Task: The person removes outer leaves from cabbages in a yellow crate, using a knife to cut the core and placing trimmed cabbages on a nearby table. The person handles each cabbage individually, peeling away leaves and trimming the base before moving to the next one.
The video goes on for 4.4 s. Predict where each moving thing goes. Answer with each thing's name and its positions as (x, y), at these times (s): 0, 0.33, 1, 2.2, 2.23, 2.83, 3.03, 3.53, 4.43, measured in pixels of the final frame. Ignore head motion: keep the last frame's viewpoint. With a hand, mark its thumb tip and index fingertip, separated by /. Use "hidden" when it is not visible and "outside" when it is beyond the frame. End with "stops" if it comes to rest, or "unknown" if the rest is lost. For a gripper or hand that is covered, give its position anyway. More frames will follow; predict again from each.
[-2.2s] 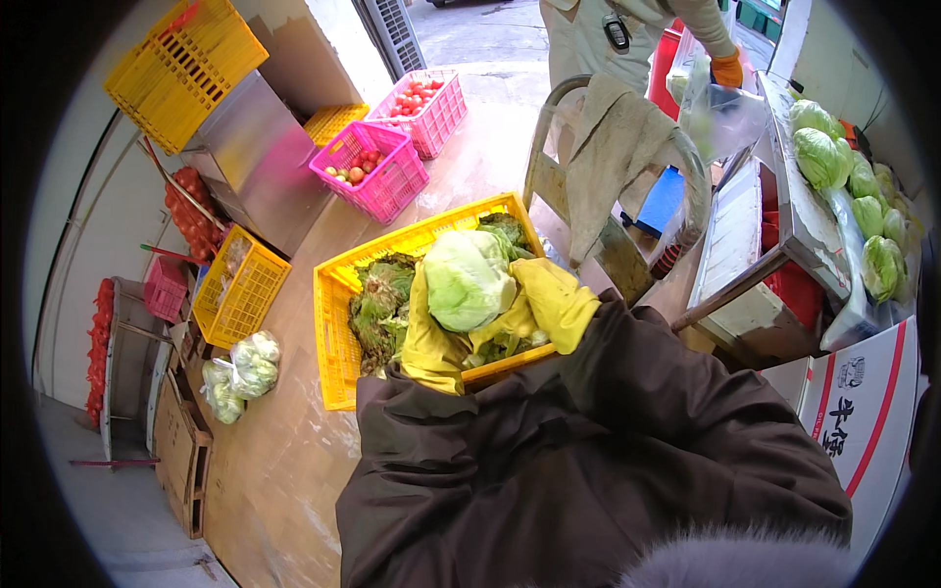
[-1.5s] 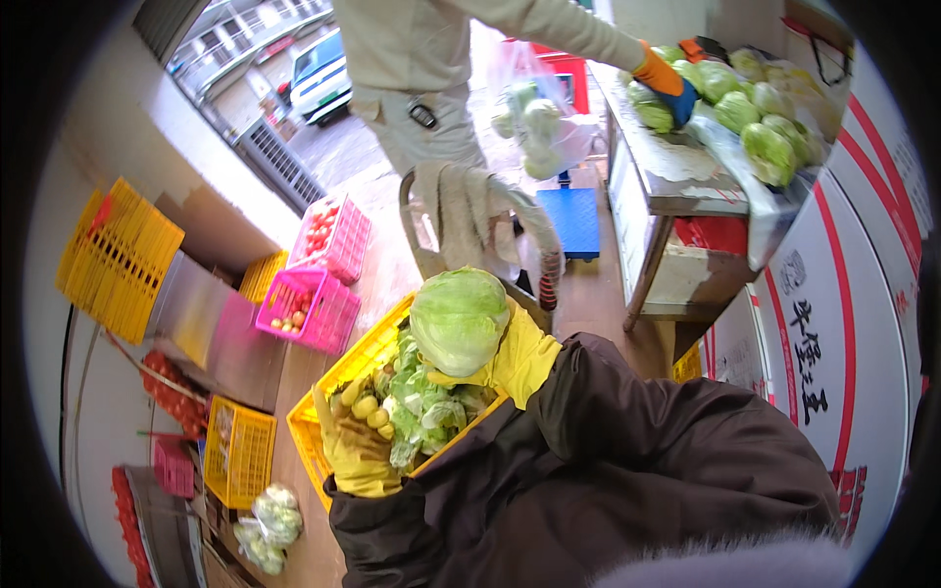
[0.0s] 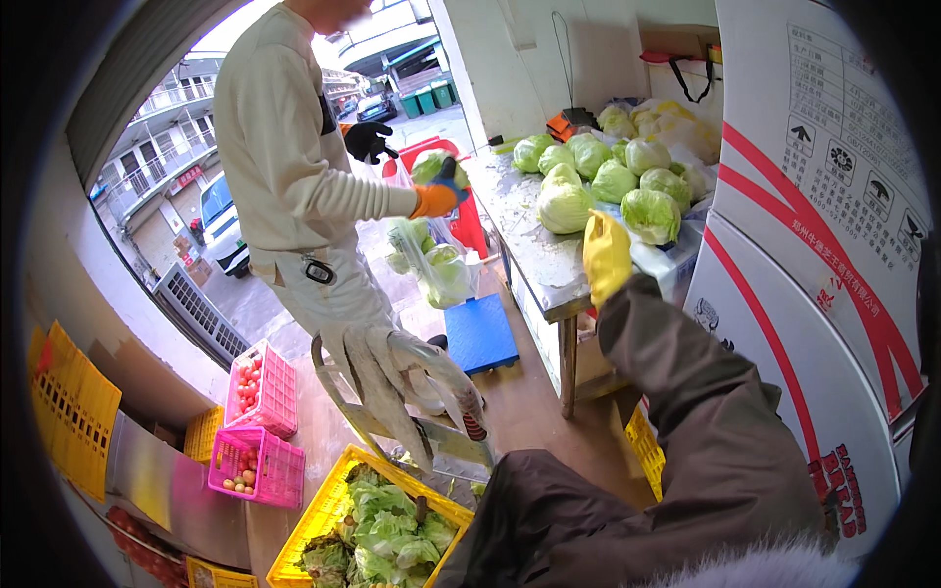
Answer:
cabbage with wilted outer leaves: (329, 559) (329, 559) (329, 559) (335, 563) (336, 564) (374, 582) (379, 578) (383, 568) (395, 561)
left hand: outside/(396, 579) (365, 550)/(386, 515) outside/(351, 570) (339, 563)/(322, 577) (339, 564)/(324, 576) (362, 585)/outside (384, 575)/(365, 581) (408, 569)/(366, 570) (418, 560)/(370, 563)
right hand: (587, 224)/(584, 227) (402, 454)/(367, 458) (380, 492)/(359, 509) (450, 578)/(461, 573) (452, 577)/(461, 573) (436, 579)/(446, 575) (417, 530)/(416, 525) (448, 489)/(450, 486) (433, 525)/(440, 518)

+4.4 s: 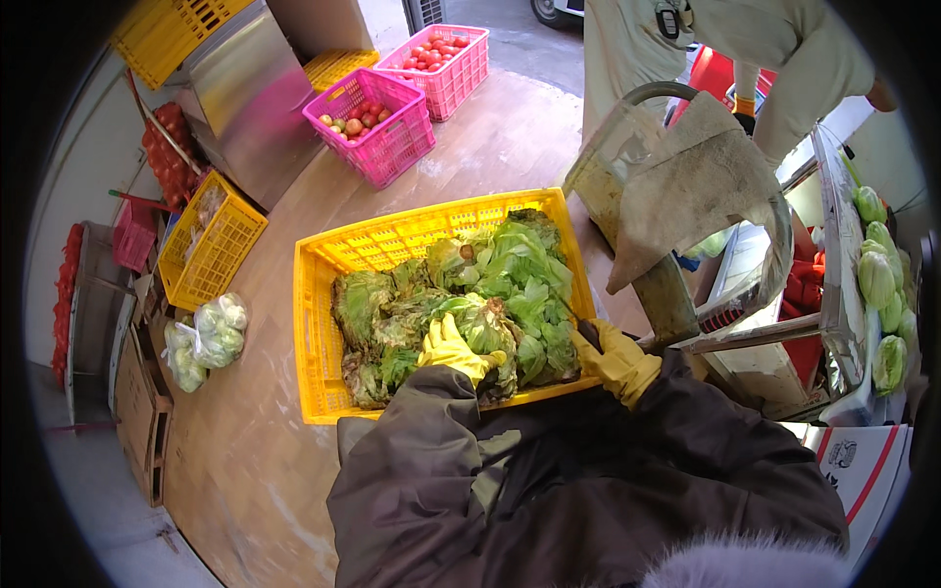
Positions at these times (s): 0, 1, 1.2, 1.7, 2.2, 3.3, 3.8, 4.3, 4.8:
cabbage with wilted outer leaves: (473, 335) (464, 339) (455, 347) (460, 361) (450, 362) (462, 347) (459, 345) (452, 360) (471, 350)
knife with a brown handle: (576, 323) (504, 303) (516, 304) (540, 326) (506, 351) (480, 324) (492, 309) (554, 324) (520, 353)
left hand: (503, 357)/(441, 314) (484, 363)/(431, 321) (463, 378)/(419, 331) (442, 352)/(444, 332) (468, 368)/(420, 337) (485, 350)/(430, 318) (481, 361)/(423, 328) (452, 339)/(449, 343) (493, 378)/(431, 326)
right hand: (568, 346)/(572, 342) (505, 320)/(514, 319) (521, 316)/(521, 313) (545, 347)/(556, 346) (522, 366)/(527, 380) (499, 349)/(509, 339) (500, 323)/(514, 333) (560, 335)/(572, 330) (532, 369)/(535, 367)

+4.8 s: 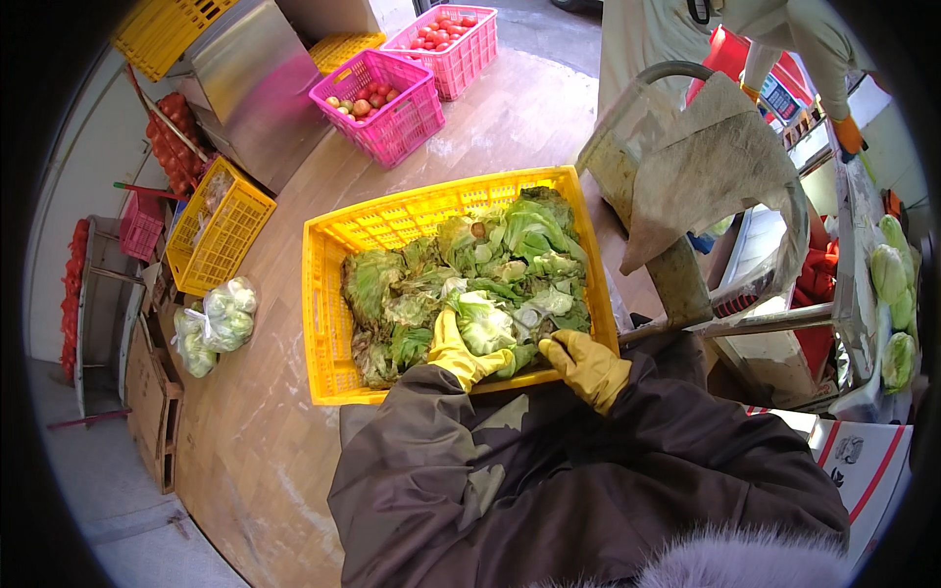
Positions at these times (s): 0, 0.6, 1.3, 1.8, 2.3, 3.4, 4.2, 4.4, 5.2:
cabbage with wilted outer leaves: (482, 329) (483, 325) (480, 327) (474, 338) (473, 332) (473, 336) (470, 341) (469, 344) (460, 311)
knife with a brown handle: (532, 332) (505, 327) (517, 297) (553, 318) (502, 315) (508, 321) (520, 332) (502, 325) (552, 308)
left hand: (505, 358)/(443, 305) (501, 342)/(445, 300) (503, 353)/(444, 308) (490, 334)/(436, 322) (489, 349)/(440, 313) (471, 342)/(443, 322) (450, 323)/(438, 314) (466, 328)/(443, 318) (460, 286)/(475, 280)
right hand: (545, 349)/(547, 347) (531, 351)/(540, 352) (531, 320)/(542, 324) (561, 323)/(568, 325) (524, 331)/(533, 335) (517, 338)/(513, 348) (540, 340)/(537, 376) (533, 345)/(530, 372) (563, 316)/(574, 312)

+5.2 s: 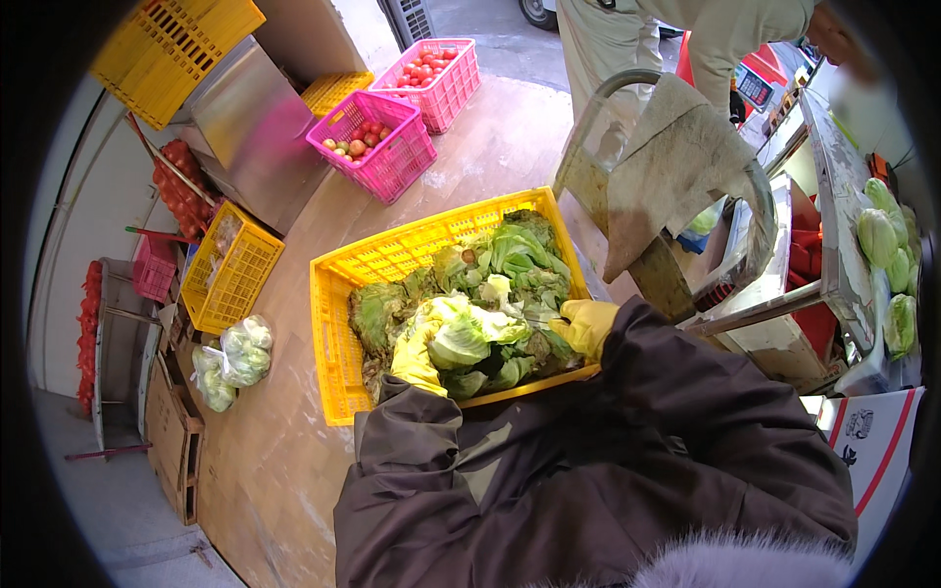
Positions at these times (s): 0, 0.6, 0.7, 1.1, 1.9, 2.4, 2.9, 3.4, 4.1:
cabbage with wilted outer leaves: (457, 332) (462, 312) (471, 308) (441, 304) (437, 299) (434, 288) (442, 296) (440, 293) (424, 294)
left hand: (454, 309)/(469, 303) (439, 294)/(457, 278) (443, 296)/(459, 277) (401, 297)/(427, 276) (395, 294)/(419, 273) (397, 293)/(417, 276) (446, 319)/(438, 295) (407, 302)/(419, 285) (392, 305)/(413, 277)
right hand: (551, 328)/(562, 323) (553, 306)/(562, 294) (523, 308)/(529, 288) (493, 317)/(491, 307) (479, 308)/(492, 317) (485, 330)/(483, 314) (459, 288)/(463, 289) (473, 273)/(485, 276) (482, 290)/(497, 287)

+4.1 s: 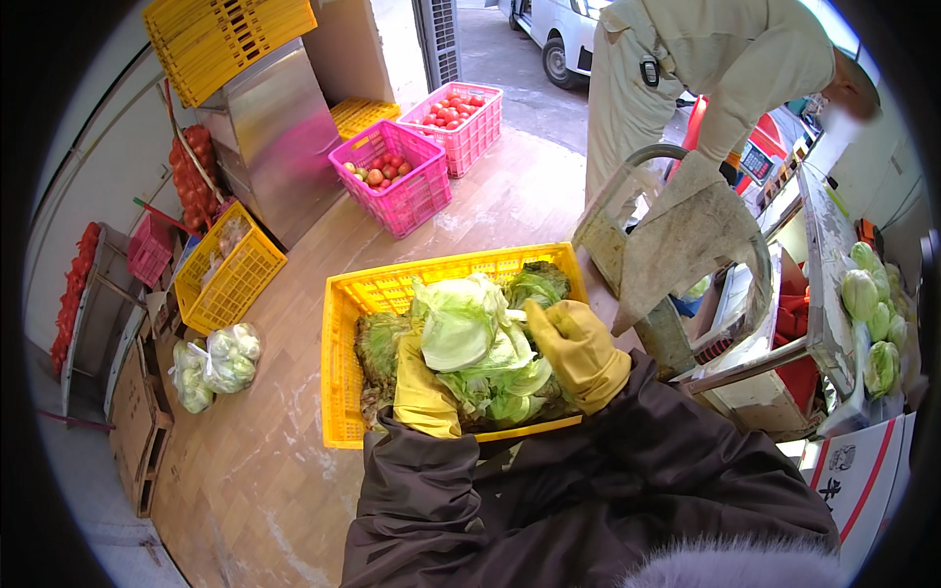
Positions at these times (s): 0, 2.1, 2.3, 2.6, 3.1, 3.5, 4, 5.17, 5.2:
cabbage with wilted outer leaves: (459, 325) (497, 353) (499, 345) (493, 352) (486, 336) (487, 352) (478, 337) (467, 322) (467, 322)
left hand: (428, 331)/(448, 308) (476, 368)/(488, 347) (484, 368)/(492, 344) (486, 356)/(486, 330) (444, 337)/(461, 322) (447, 346)/(458, 319) (437, 334)/(453, 318) (436, 325)/(456, 304) (436, 324)/(455, 304)
right hand: (517, 328)/(528, 327) (511, 326)/(529, 339) (519, 314)/(523, 310) (508, 339)/(530, 332) (547, 284)/(567, 303) (512, 310)/(515, 315) (513, 332)/(508, 310) (473, 358)/(477, 346) (471, 362)/(474, 350)

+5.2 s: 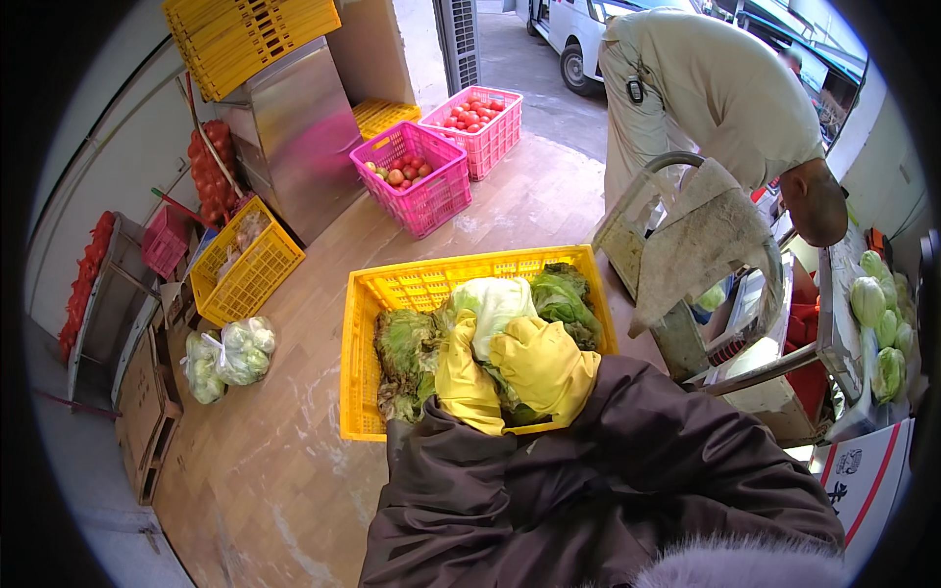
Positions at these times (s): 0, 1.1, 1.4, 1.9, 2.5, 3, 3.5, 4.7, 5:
cabbage with wilted outer leaves: (493, 316) (506, 323) (485, 324) (500, 323) (505, 313) (471, 305) (438, 301) (468, 309) (484, 313)
left hand: (462, 317)/(481, 299) (469, 325)/(493, 300) (457, 320)/(476, 300) (472, 318)/(497, 302) (475, 317)/(466, 302) (475, 318)/(437, 289) (423, 317)/(422, 290) (411, 313)/(461, 282) (430, 314)/(475, 288)
right hand: (496, 355)/(499, 344) (561, 316)/(554, 308) (551, 311)/(550, 325) (548, 309)/(530, 299) (547, 279)/(534, 299) (538, 308)/(534, 290) (551, 304)/(549, 287) (542, 329)/(548, 312) (502, 355)/(513, 327)

